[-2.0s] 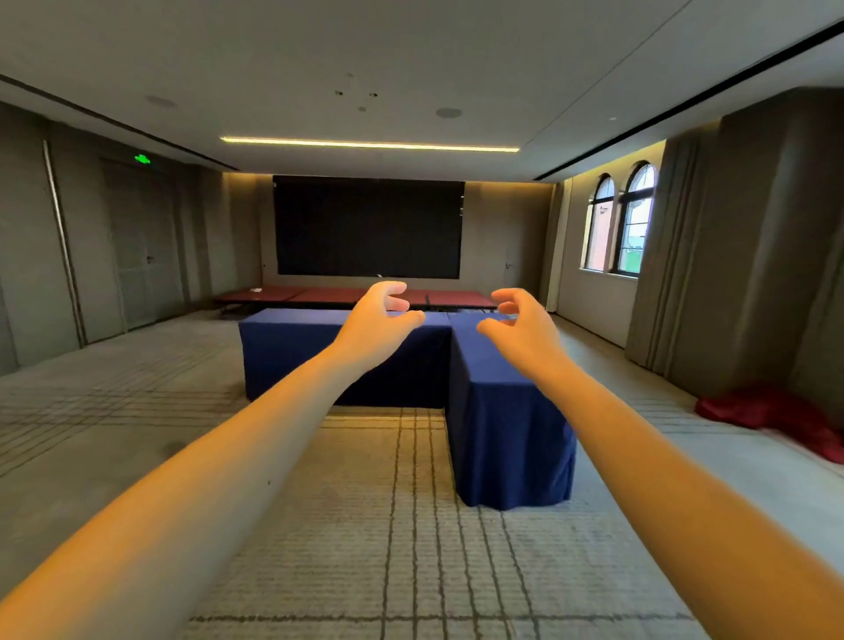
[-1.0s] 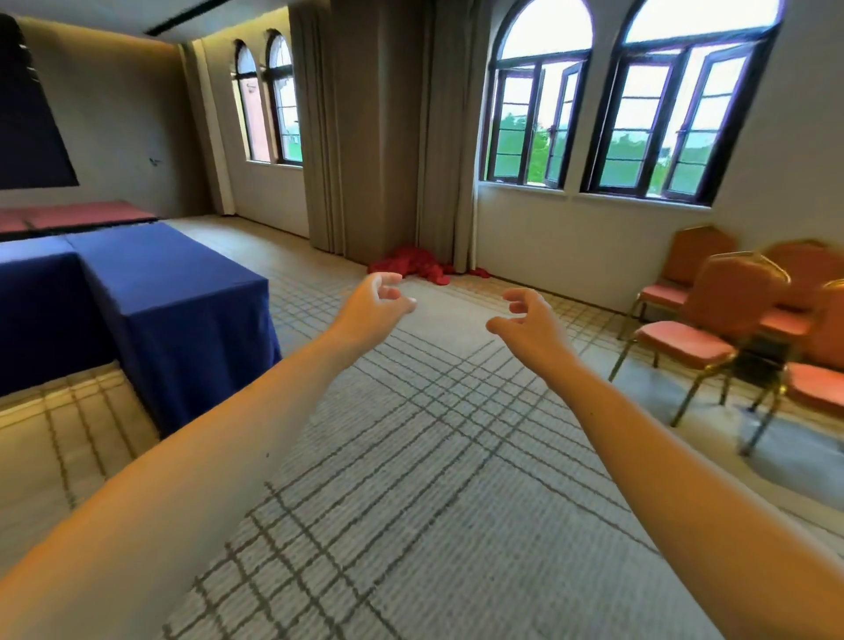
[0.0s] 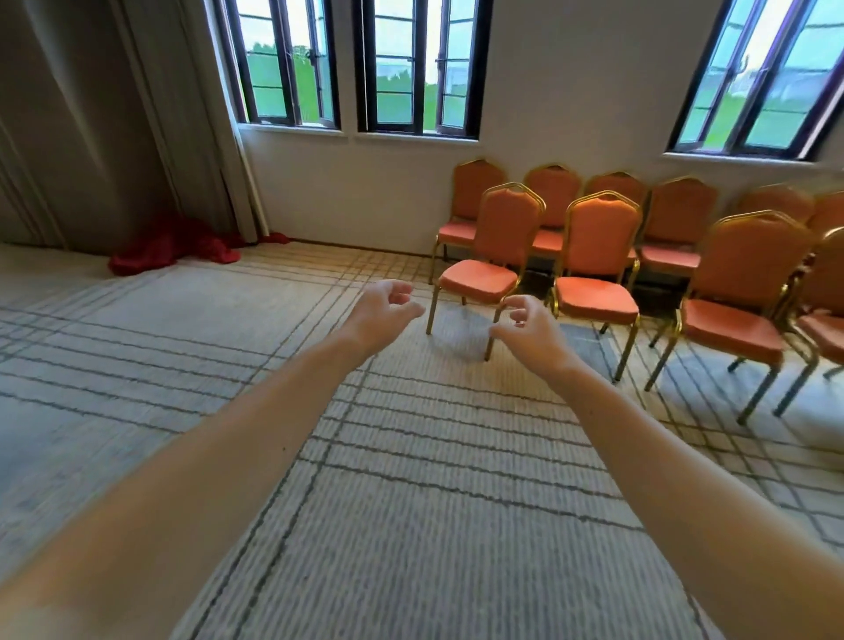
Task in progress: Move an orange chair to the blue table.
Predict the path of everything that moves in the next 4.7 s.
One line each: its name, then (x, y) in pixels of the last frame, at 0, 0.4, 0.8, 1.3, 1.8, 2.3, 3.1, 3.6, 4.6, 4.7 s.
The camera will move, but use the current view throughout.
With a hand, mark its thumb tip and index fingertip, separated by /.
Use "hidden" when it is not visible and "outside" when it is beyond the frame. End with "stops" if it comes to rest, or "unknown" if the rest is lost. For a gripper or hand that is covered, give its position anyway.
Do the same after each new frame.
left hand: (422, 303)/(411, 286) (436, 249)/(429, 240) (463, 235)/(457, 229) (498, 215)/(492, 214) (505, 208)/(500, 207) (499, 207)/(491, 209) (471, 223)/(464, 226) (460, 240)/(455, 244) (452, 274)/(445, 280) (451, 276)/(445, 283)
right hand: (485, 322)/(502, 298) (484, 268)/(503, 255) (502, 245)/(515, 237) (532, 218)/(539, 213) (532, 208)/(536, 205) (521, 206)/(522, 206) (495, 212)/(493, 213) (482, 230)/(480, 232) (474, 258)/(476, 260) (474, 260)/(476, 262)

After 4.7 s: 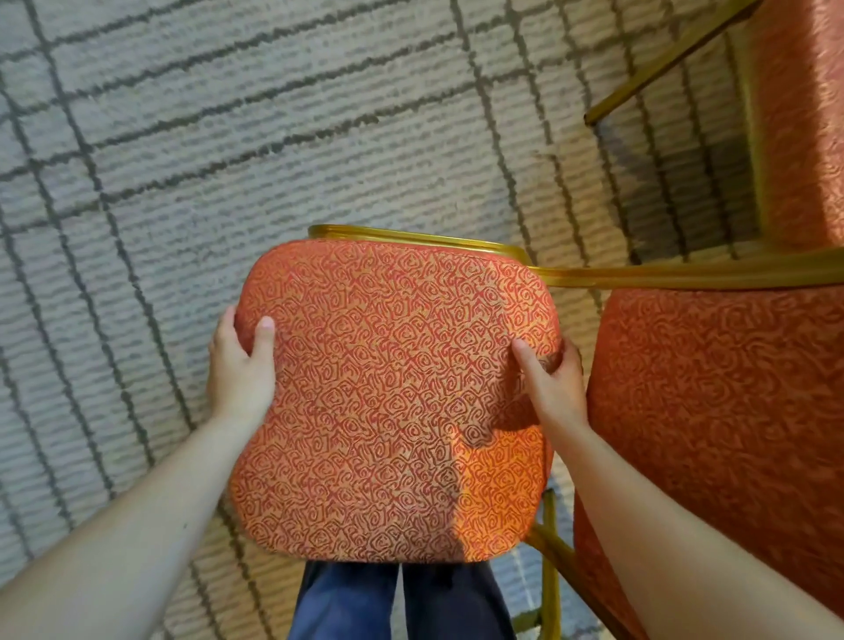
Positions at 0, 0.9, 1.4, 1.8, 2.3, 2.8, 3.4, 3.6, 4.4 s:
orange chair with gold frame: (411, 396) (404, 390) (386, 413) (377, 544) hidden hidden hidden hidden hidden
left hand: (264, 319)/(235, 305) (258, 315)/(266, 325) (137, 328)/(160, 354) unknown
right hand: (515, 340)/(552, 331) (514, 343)/(523, 350) (540, 338)/(554, 354) outside/(817, 302) unknown

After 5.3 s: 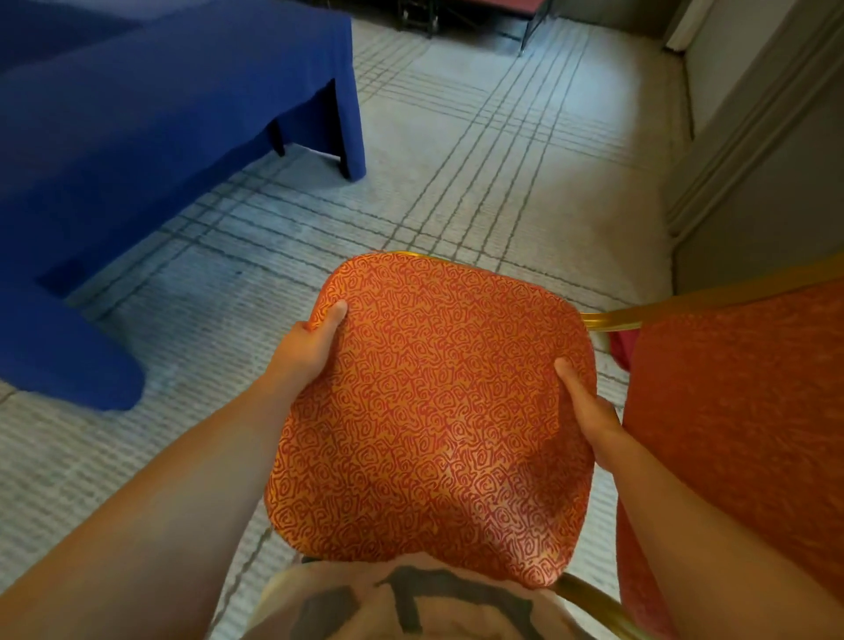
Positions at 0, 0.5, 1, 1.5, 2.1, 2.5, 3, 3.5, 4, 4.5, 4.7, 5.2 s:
orange chair with gold frame: (446, 412) (434, 205) (462, 117) (448, 67) (453, 8) outside outside outside outside outside outside outside
left hand: (342, 301)/(325, 334) (370, 107)/(356, 147) (410, 49)/(397, 93) (409, 9)/(399, 46) outside outside outside outside outside outside outside outside
right hand: (557, 356)/(557, 385) (518, 175)/(521, 211) (520, 89)/(524, 117) (493, 52)/(497, 73) outside/(491, 15) outside/(468, 4) outside outside outside outside outside outside

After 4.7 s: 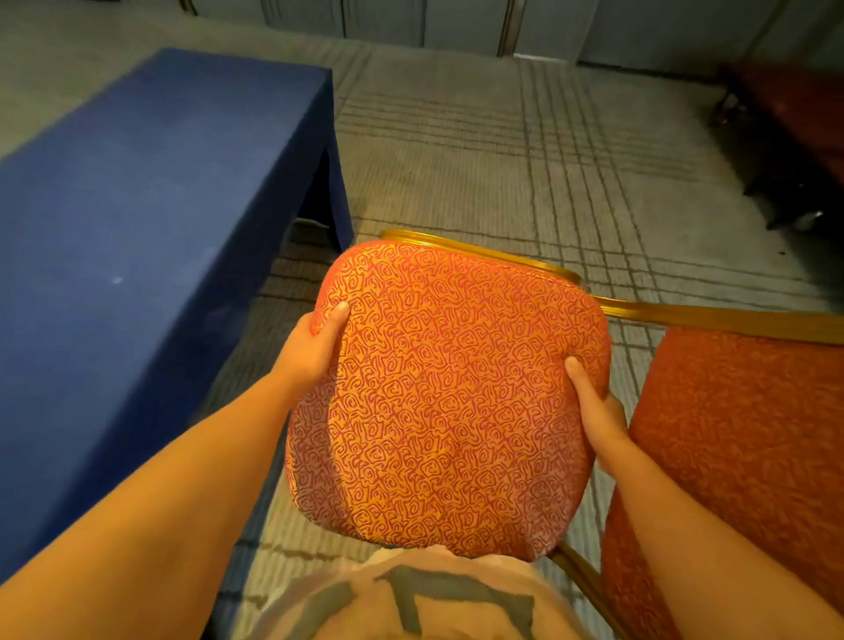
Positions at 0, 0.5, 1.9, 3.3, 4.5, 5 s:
orange chair with gold frame: (460, 396) (452, 246) (388, 222) (396, 231) stops
left hand: (348, 302)/(356, 326) (375, 173)/(380, 199) (344, 185)/(336, 207) (394, 134)/(392, 143) (448, 104)/(437, 113) (449, 141)/(440, 154)
right hand: (568, 358)/(570, 377) (528, 223)/(529, 250) (428, 198)/(434, 216) (430, 149)/(435, 149) (468, 106)/(458, 106) (458, 122)/(448, 127)

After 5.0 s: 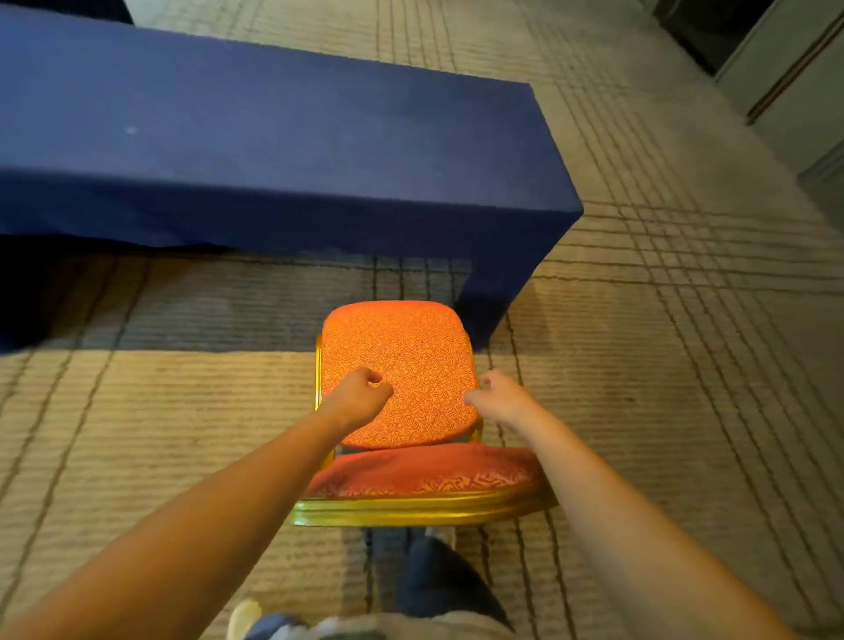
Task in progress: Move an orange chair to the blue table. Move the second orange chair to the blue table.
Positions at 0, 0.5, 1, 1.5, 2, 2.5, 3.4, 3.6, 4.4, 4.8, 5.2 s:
orange chair with gold frame: (400, 379) (400, 379) (398, 375) (398, 370) (395, 364) (393, 322) (402, 303) (406, 304) (401, 282) stops
left hand: (389, 384)/(379, 379) (361, 417)/(358, 425) (351, 447)/(333, 454) (348, 448)/(319, 455) (345, 434)/(319, 456) (342, 358)/(321, 378) (357, 235)/(339, 254) (359, 234)/(339, 253) (322, 185)/(322, 196) (364, 104)/(364, 113) (482, 32)/(485, 30)
right hand: (462, 395)/(474, 385) (474, 416)/(479, 412) (480, 440)/(492, 440) (478, 437)/(499, 438) (472, 422)/(500, 442) (463, 353)/(486, 376) (453, 253)/(462, 264) (449, 250)/(458, 264) (371, 185)/(375, 195) (410, 128)/(418, 119) (531, 55)/(547, 40)

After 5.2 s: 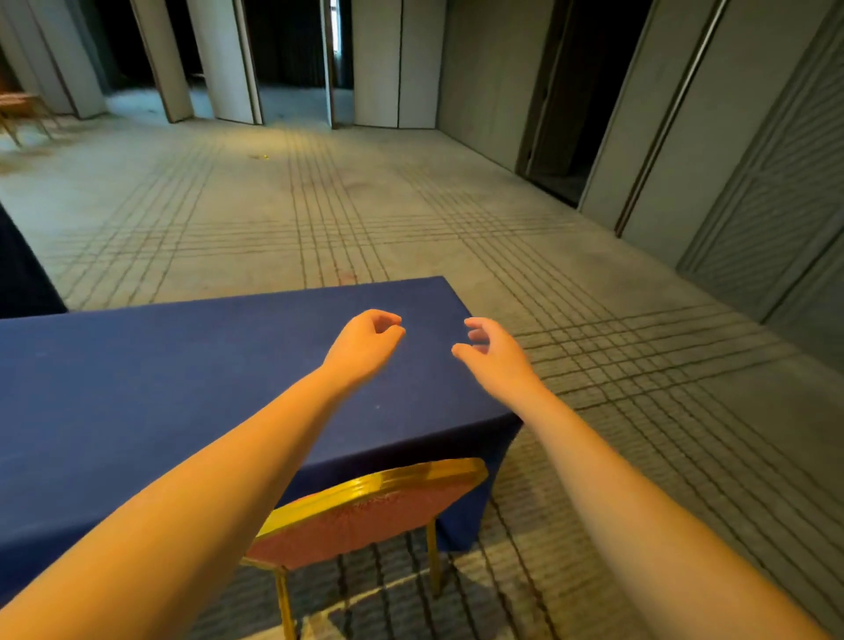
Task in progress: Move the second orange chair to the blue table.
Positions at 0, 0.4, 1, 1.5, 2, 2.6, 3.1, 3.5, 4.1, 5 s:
left hand: (398, 329)/(400, 319) (552, 269)/(548, 262) (635, 211)/(624, 207) (585, 164)/(578, 163) (534, 155)/(528, 154) (455, 131)/(447, 131) (396, 114)/(388, 115) (352, 100)/(344, 101) (263, 83)/(256, 84) (149, 70)/(142, 71)
right hand: (454, 342)/(464, 317) (603, 288)/(605, 271) (699, 229)/(692, 219) (639, 171)/(634, 166) (569, 155)/(564, 154) (479, 131)/(472, 128) (415, 111)/(409, 108) (368, 97)/(362, 94) (282, 82)/(277, 79) (166, 67)/(162, 65)

